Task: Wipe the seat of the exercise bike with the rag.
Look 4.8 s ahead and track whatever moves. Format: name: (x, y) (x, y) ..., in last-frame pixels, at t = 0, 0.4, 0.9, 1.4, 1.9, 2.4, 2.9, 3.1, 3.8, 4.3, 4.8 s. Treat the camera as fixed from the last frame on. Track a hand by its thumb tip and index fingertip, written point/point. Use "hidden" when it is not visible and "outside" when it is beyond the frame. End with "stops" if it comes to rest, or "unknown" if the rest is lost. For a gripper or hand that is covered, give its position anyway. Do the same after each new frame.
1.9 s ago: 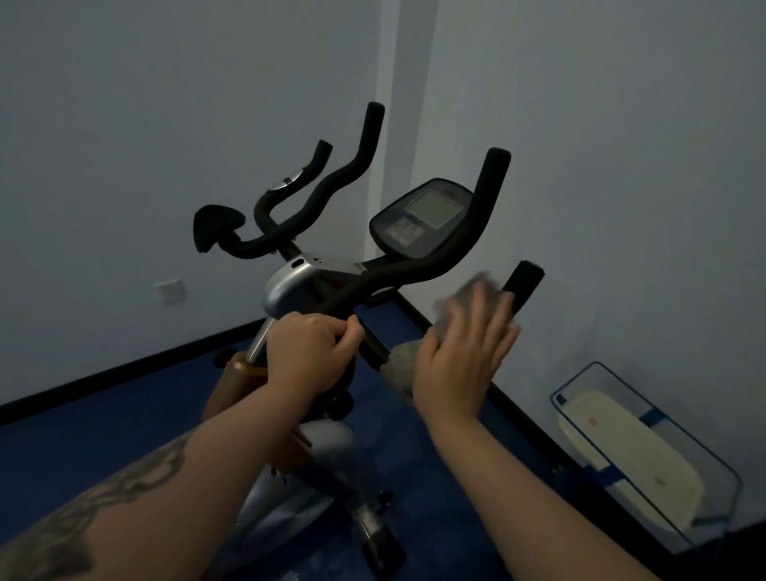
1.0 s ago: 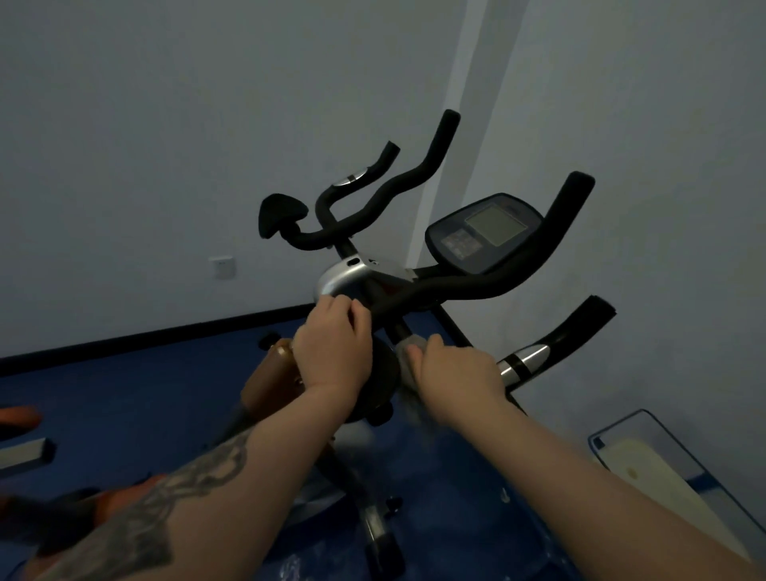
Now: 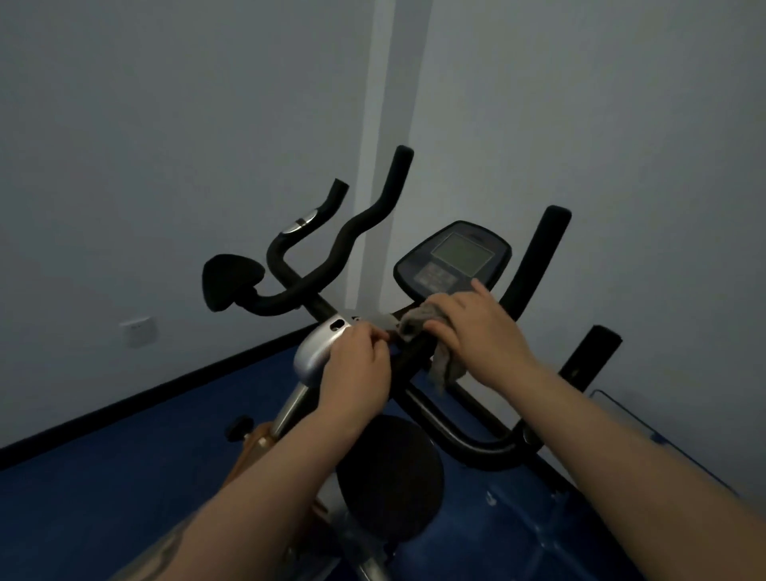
grey cloth rag: (433, 335) (460, 321) (472, 329) (471, 334) (476, 322) (479, 329) (504, 300) (495, 299) (510, 273) (524, 243) (528, 248)
left hand: (378, 334)/(390, 341) (427, 312)/(427, 319) (436, 288)/(438, 280) (444, 331)/(442, 318) (442, 335)/(447, 301) (437, 311)/(440, 330) (461, 316)/(472, 319) (447, 312)/(464, 308) (450, 312)/(460, 326) (449, 311)/(452, 334) (447, 313)/(449, 338)
right hand: (426, 320)/(428, 302) (461, 329)/(458, 298) (527, 272)/(517, 263) (467, 296)/(485, 320) (482, 285)/(497, 305) (478, 283)/(491, 294) (490, 295)/(527, 299) (499, 276)/(556, 270) (529, 236)/(573, 218) (523, 236)/(572, 204) (516, 246)/(542, 244)

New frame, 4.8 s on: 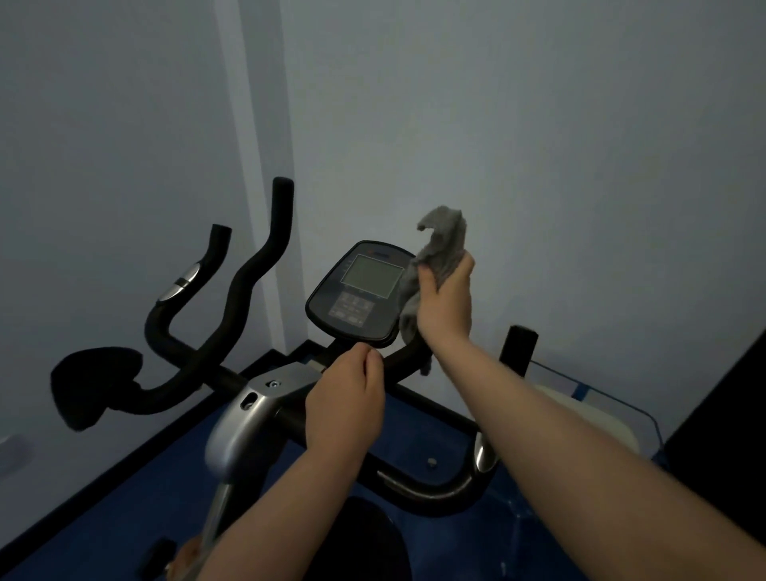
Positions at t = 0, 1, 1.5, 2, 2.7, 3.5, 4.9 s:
grey cloth rag: (433, 261) (427, 263) (429, 271) (434, 278) (431, 298) (371, 391) (362, 472)
left hand: (370, 352)/(378, 379) (371, 351)/(377, 378) (373, 350)/(378, 378) (371, 351)/(377, 377) (353, 343)/(368, 356) (326, 377)/(342, 379) (299, 498)/(309, 492)
right hand: (422, 262)/(445, 254) (446, 213)/(442, 223) (449, 222)/(447, 222) (437, 295)/(449, 280) (400, 320)/(410, 329) (362, 348)/(377, 360) (390, 484)/(405, 478)

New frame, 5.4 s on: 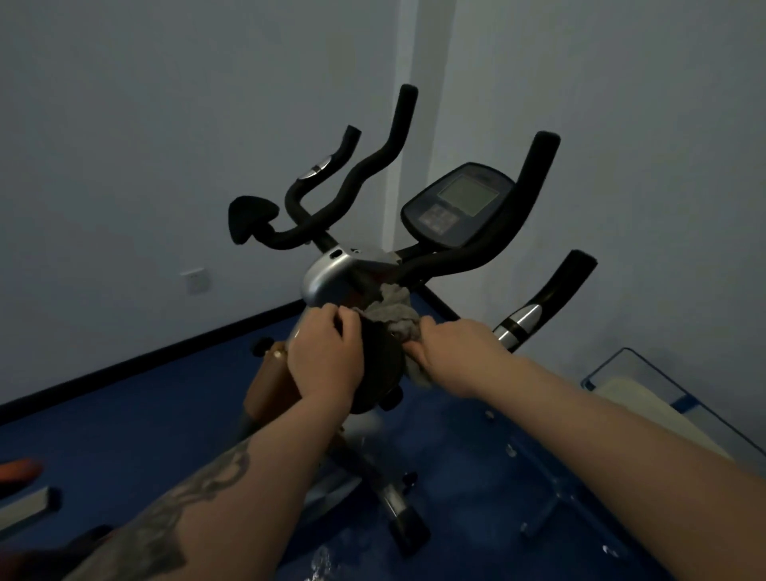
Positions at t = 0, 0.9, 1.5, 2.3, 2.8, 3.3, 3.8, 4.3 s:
grey cloth rag: (397, 323) (399, 320) (385, 305) (402, 311) (395, 307) (428, 347) (512, 308) (499, 321)
left hand: (342, 309)/(347, 337) (344, 310)/(348, 338) (343, 309)/(349, 337) (342, 308)/(348, 337) (340, 308)/(347, 338) (339, 312)/(345, 339) (335, 312)/(342, 338) (384, 311)/(379, 328)
right hand: (406, 344)/(423, 332) (406, 333)/(413, 313) (397, 337)/(402, 293) (403, 342)/(420, 327) (392, 327)/(419, 307) (445, 352)/(458, 332) (496, 316)/(500, 320) (472, 329)/(476, 341)

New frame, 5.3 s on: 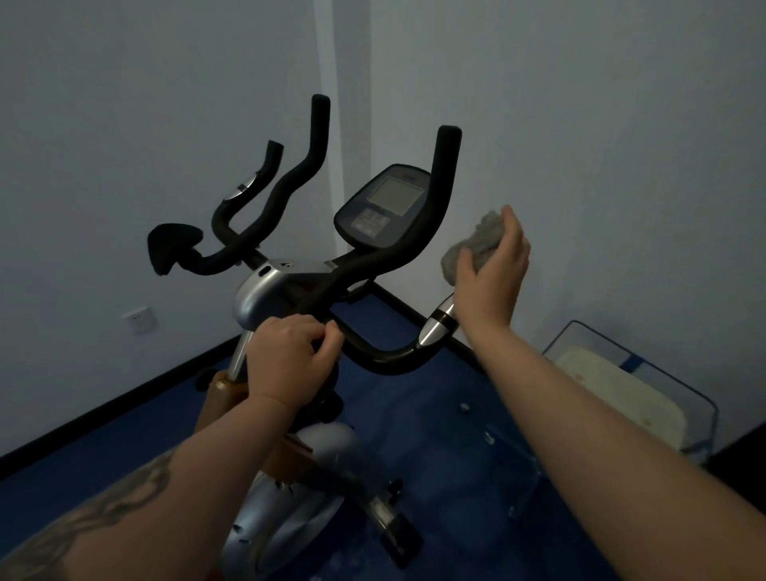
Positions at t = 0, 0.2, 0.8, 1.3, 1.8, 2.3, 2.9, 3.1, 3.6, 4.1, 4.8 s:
grey cloth rag: (475, 248) (466, 255) (481, 256) (435, 312) (408, 328) (352, 322) (370, 343) (347, 417) outside outside outside
left hand: (331, 316)/(326, 355) (330, 317)/(327, 355) (330, 315)/(329, 354) (301, 313)/(299, 348) (253, 320)/(269, 348) (273, 318)/(278, 348) (267, 355)/(269, 381) (275, 393)/(280, 385) outside outside outside
right hand: (469, 247)/(500, 209) (475, 232)/(489, 213) (470, 265)/(468, 263) (410, 330)/(422, 331) (372, 351)/(377, 345) (345, 347)/(332, 304) (368, 367)/(351, 336) (355, 434)/(337, 396) outside outside outside

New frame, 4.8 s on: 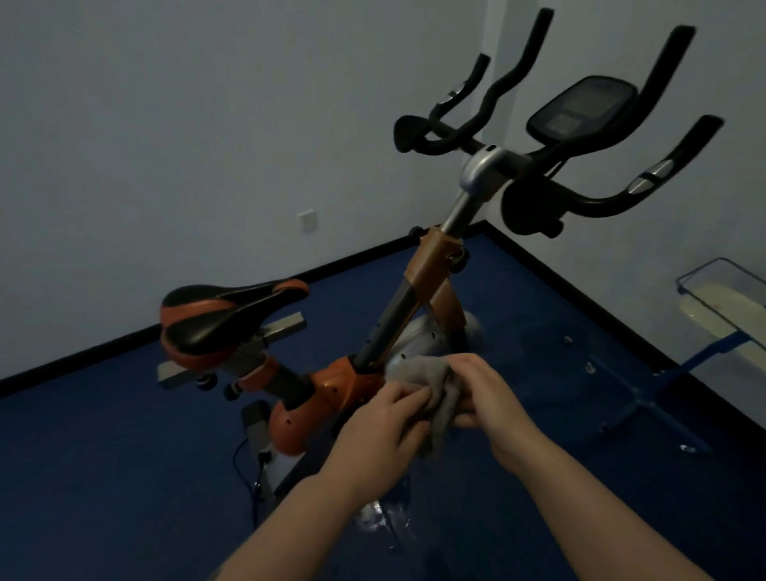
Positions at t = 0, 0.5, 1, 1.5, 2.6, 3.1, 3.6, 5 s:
grey cloth rag: (429, 389) (265, 417) (249, 380) (185, 327) (190, 321) (193, 320) (193, 319) (283, 288)
left hand: (431, 422)/(438, 382) (216, 447)/(242, 434) (206, 381)/(222, 375) (158, 328)/(172, 318) (166, 334)/(175, 323) (158, 332)/(166, 326) (156, 331)/(165, 317) (191, 307)/(198, 305)
right hand: (448, 359)/(435, 364) (295, 381)/(290, 380) (255, 349)/(258, 345) (163, 332)/(174, 323) (189, 311)/(212, 294) (176, 316)/(210, 298) (190, 312)/(223, 295) (284, 277)/(312, 271)

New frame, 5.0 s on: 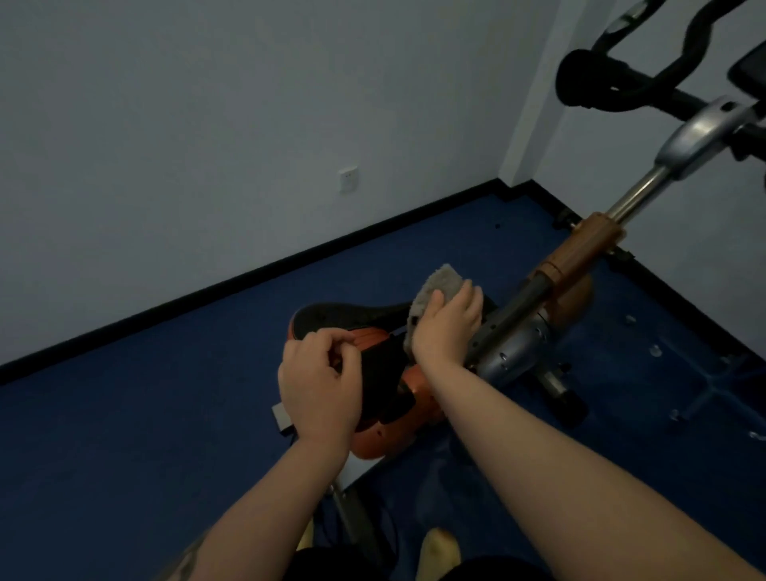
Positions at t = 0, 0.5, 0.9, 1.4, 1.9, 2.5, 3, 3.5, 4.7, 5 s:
grey cloth rag: (433, 302) (435, 306) (420, 306) (417, 315) (391, 350) (344, 370) (389, 392) (399, 354) (413, 309) (413, 308)
left hand: (342, 345)/(355, 344) (338, 346)/(348, 347) (336, 346)/(347, 348) (331, 359)/(341, 346) (320, 373)/(335, 363) (302, 372)/(318, 360) (314, 375)/(318, 371) (318, 373)/(317, 375) (349, 358)/(354, 357) (344, 364)/(356, 362)
right hand: (441, 290)/(469, 279) (433, 270)/(430, 285) (423, 276)/(425, 294) (403, 311)/(433, 280) (382, 337)/(436, 333) (332, 356)/(398, 346) (409, 377)/(413, 383) (395, 333)/(424, 352) (388, 310)/(390, 290) (386, 309)/(400, 298)

